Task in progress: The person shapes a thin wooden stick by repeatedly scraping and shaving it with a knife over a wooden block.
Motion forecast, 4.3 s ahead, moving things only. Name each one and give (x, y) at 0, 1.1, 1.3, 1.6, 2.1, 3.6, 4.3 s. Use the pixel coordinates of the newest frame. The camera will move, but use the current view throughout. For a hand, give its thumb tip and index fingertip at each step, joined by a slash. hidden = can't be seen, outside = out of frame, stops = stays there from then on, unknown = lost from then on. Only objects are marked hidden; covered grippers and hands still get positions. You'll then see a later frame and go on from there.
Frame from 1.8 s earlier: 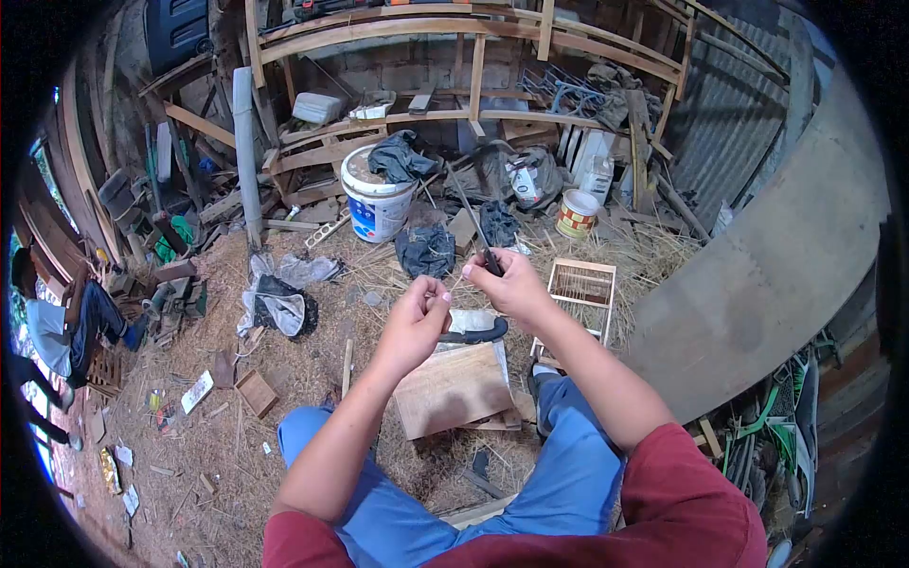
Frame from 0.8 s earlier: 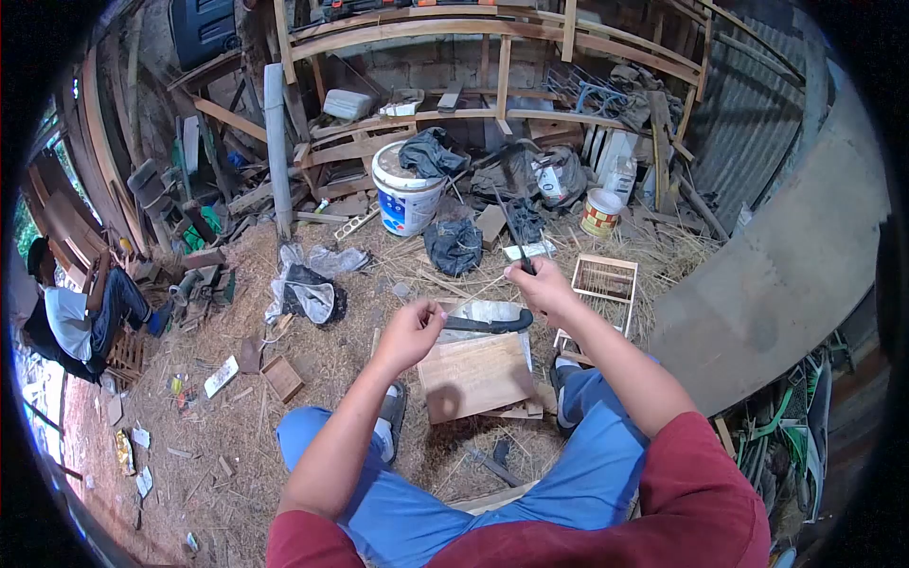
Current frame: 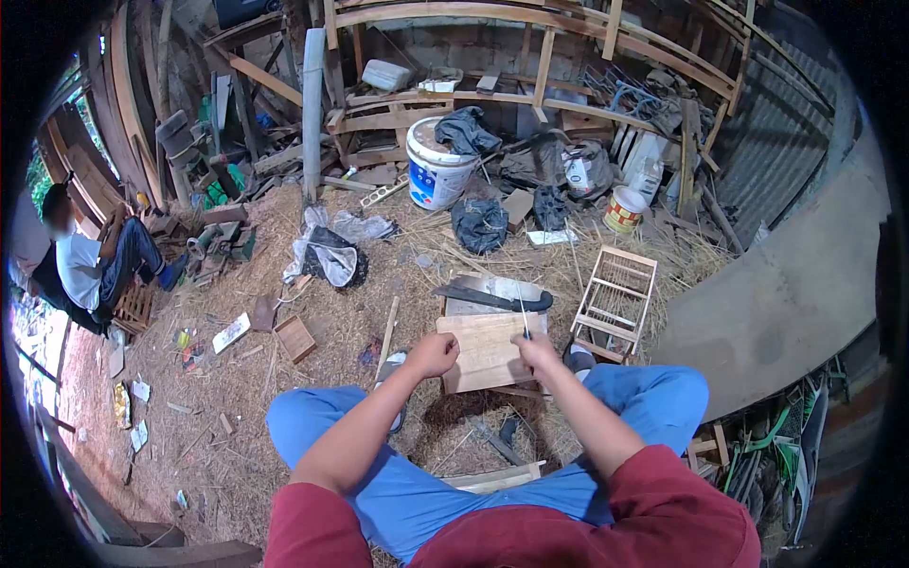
small black-handled knife: (525, 325) (502, 368) (500, 371) (500, 369) (498, 369) (485, 379) (539, 334)
thin wooden stick: (483, 345) (468, 370) (469, 366) (468, 365) (468, 366) (467, 366) (497, 349)
left hand: (459, 348)/(454, 349) (447, 371)/(438, 373) (447, 367)/(437, 371) (445, 369)/(438, 371) (445, 369)/(438, 371) (447, 371)/(438, 372) (474, 353)/(467, 352)
right hand: (512, 337)/(515, 344) (502, 380)/(503, 383) (501, 381)/(501, 388) (502, 378)/(500, 388) (500, 379)/(497, 388) (489, 386)/(485, 402) (528, 341)/(519, 351)

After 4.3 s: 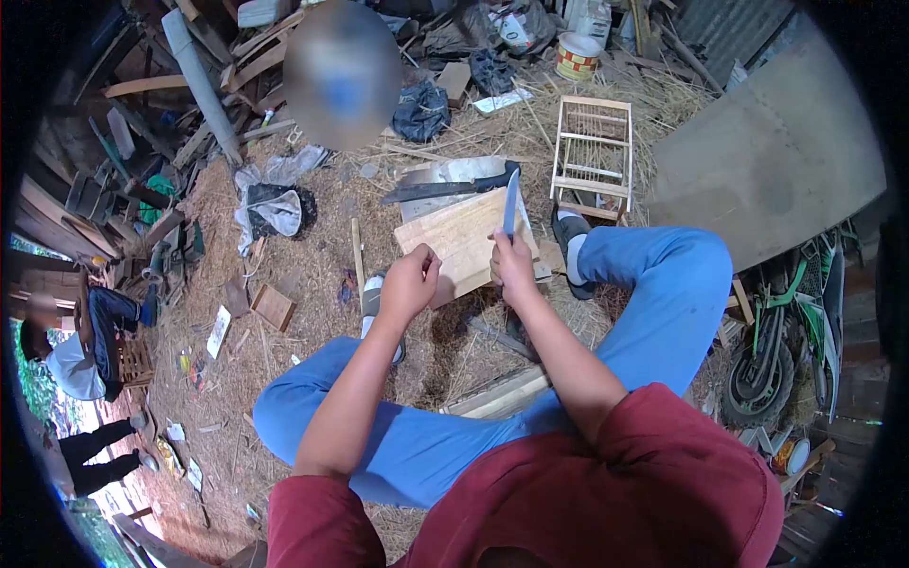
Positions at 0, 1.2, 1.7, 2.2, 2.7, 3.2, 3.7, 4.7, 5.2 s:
small black-handled knife: (510, 216) (538, 181) (491, 230) (475, 269) (469, 272) (472, 269) (448, 288) (461, 280) (476, 269)
thin wooden stick: (464, 248) (464, 215) (455, 282) (444, 282) stops
left hand: (439, 263)/(431, 264) (425, 247)/(420, 243) (427, 286)/(423, 284) (422, 297)/(418, 297) stops
right hand: (499, 229)/(492, 243) (510, 199)/(506, 204) (481, 251)/(482, 262) (479, 280)/(483, 297) (475, 284)/(474, 305) (471, 284)/(470, 304) (457, 297)/(463, 314) (468, 287)/(473, 307) (473, 283)/(478, 302)

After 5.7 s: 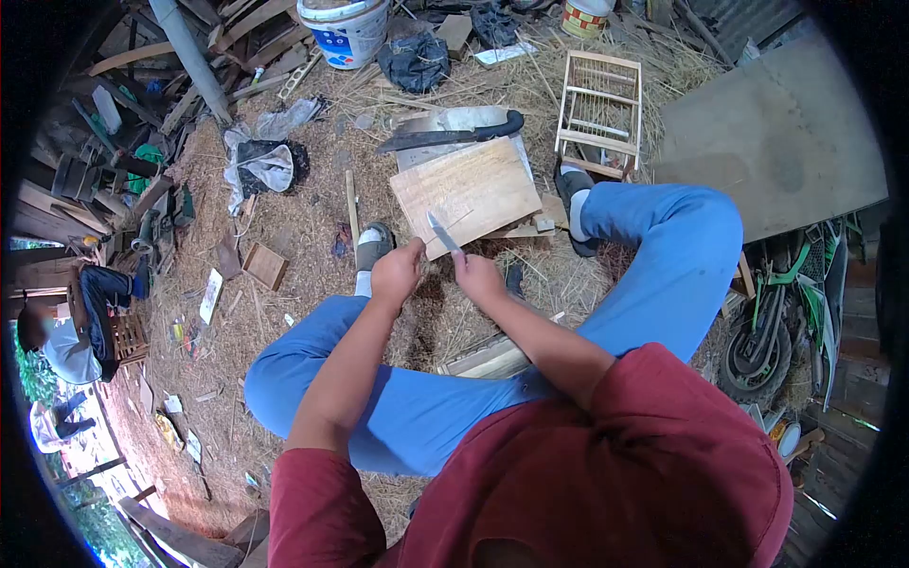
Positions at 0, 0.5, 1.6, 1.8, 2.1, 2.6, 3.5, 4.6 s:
small black-handled knife: (447, 241) (460, 230) (460, 233) (455, 237) (465, 227) (465, 229) (443, 246) (528, 12)
thin wooden stick: (446, 229) (446, 230) (444, 230) (443, 230) (443, 232) (442, 231) (442, 230) (470, 101)
left hand: (418, 254)/(420, 251) (419, 254)/(418, 251) (423, 253)/(419, 251) (422, 252)/(419, 251) (421, 254)/(418, 252) (421, 252)/(418, 250) (421, 253)/(419, 250) (448, 135)/(448, 144)
right hand: (456, 250)/(465, 268) (466, 239)/(472, 260) (466, 241)/(472, 260) (463, 246)/(474, 267) (474, 236)/(480, 259) (472, 237)/(481, 258) (451, 253)/(462, 269) (502, 43)/(504, 57)

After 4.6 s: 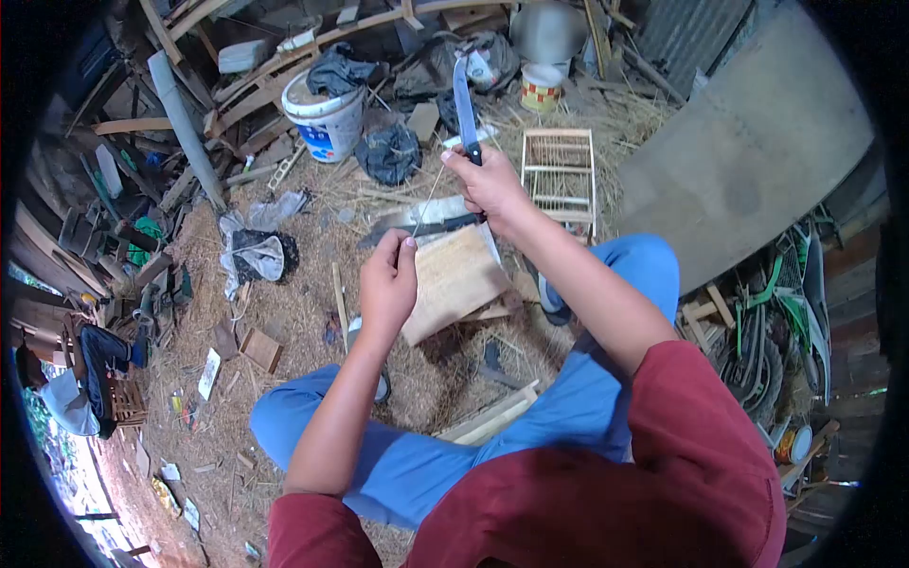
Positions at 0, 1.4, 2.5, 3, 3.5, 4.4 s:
small black-handled knife: (466, 121) (462, 50) (428, 100) (397, 132) (408, 129) (418, 107)
thin wooden stick: (425, 209) (438, 126) (391, 144) (392, 128) (405, 130) (404, 127)
left hand: (409, 240)/(410, 247) (434, 137)/(442, 149) (398, 127)/(403, 131) (397, 141)/(410, 142) (415, 131)/(415, 135) (404, 126)/(414, 140)
right hand: (446, 154)/(450, 165) (455, 89)/(455, 99) (430, 105)/(435, 125) (419, 135)/(444, 127) (433, 134)/(449, 116) (442, 112)/(460, 110)

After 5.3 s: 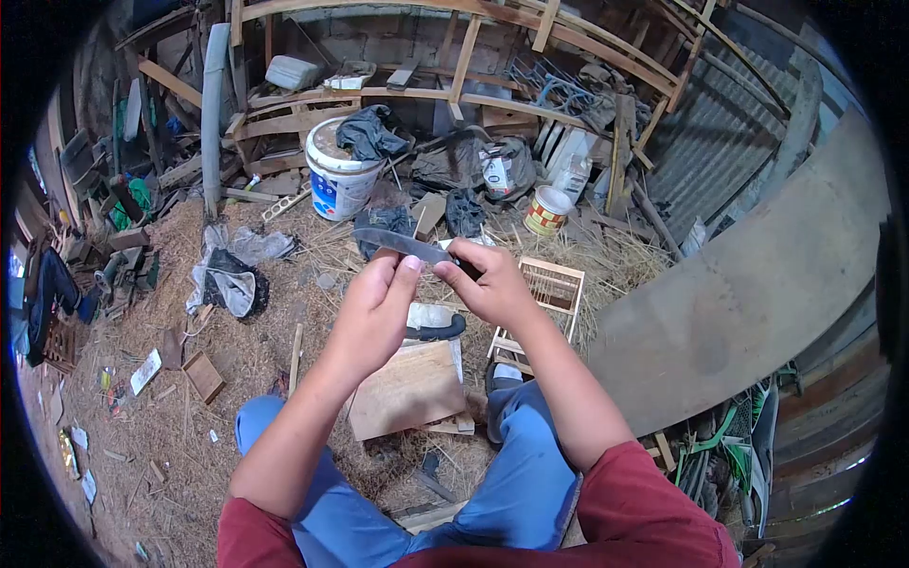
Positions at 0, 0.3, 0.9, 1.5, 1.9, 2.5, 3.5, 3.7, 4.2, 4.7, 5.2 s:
small black-handled knife: (422, 251) (425, 249) (436, 246) (467, 213) (431, 257) (430, 257) (470, 214) (426, 260) (430, 262) (438, 254) (430, 271)
thin wooden stick: (396, 270) (390, 271) (397, 269) (391, 266) (403, 274) (402, 274) (408, 277) (405, 276) (409, 277) (409, 276) (413, 283)
left hand: (414, 260)/(419, 282) (410, 256)/(402, 272) (419, 251)/(414, 269) (401, 246)/(402, 258) (409, 263)/(418, 269) (413, 266)/(422, 265) (419, 264)/(430, 276) (409, 272)/(419, 282) (411, 273)/(419, 279) (417, 271)/(425, 272) (418, 279)/(425, 293)
right hand: (434, 270)/(445, 263) (438, 270)/(453, 261) (450, 265)/(469, 262) (475, 241)/(486, 248) (448, 272)/(469, 270) (445, 274)/(463, 269) (479, 237)/(492, 244) (443, 279)/(463, 270) (453, 272)/(471, 271) (457, 271)/(478, 270) (452, 289)/(472, 278)

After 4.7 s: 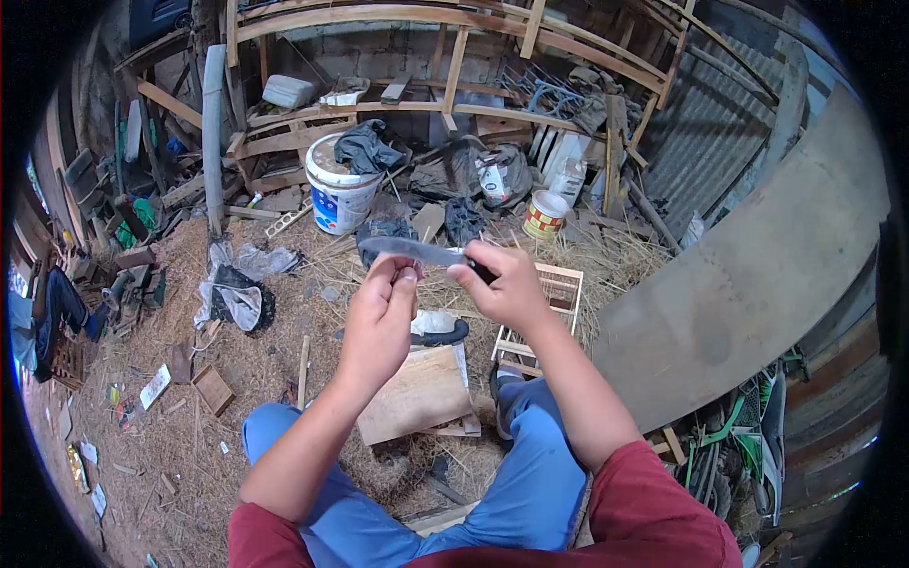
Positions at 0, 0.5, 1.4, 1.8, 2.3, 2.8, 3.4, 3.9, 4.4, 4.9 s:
small black-handled knife: (433, 256) (426, 272) (427, 274) (480, 216) (477, 220) (512, 200) (516, 202) (463, 259) (468, 277) (527, 206)
thin wooden stick: (406, 275) (410, 283) (417, 284) (410, 298) (418, 300) (433, 321) (460, 309) (448, 289) (451, 289) (462, 281)
left hand: (413, 271)/(421, 272) (414, 279)/(422, 293) (419, 279)/(429, 294) (419, 278)/(429, 299) (430, 280)/(438, 297) (446, 271)/(454, 282) (476, 273)/(481, 284) (465, 274)/(468, 279) (467, 281)/(472, 284) (476, 272)/(480, 284)
right hand: (451, 270)/(472, 269) (447, 287)/(466, 277) (447, 288)/(469, 281) (485, 236)/(496, 248) (481, 244)/(493, 255) (505, 233)/(499, 253) (494, 247)/(491, 246) (483, 273)/(490, 278) (488, 288)/(508, 282) (536, 232)/(536, 245)

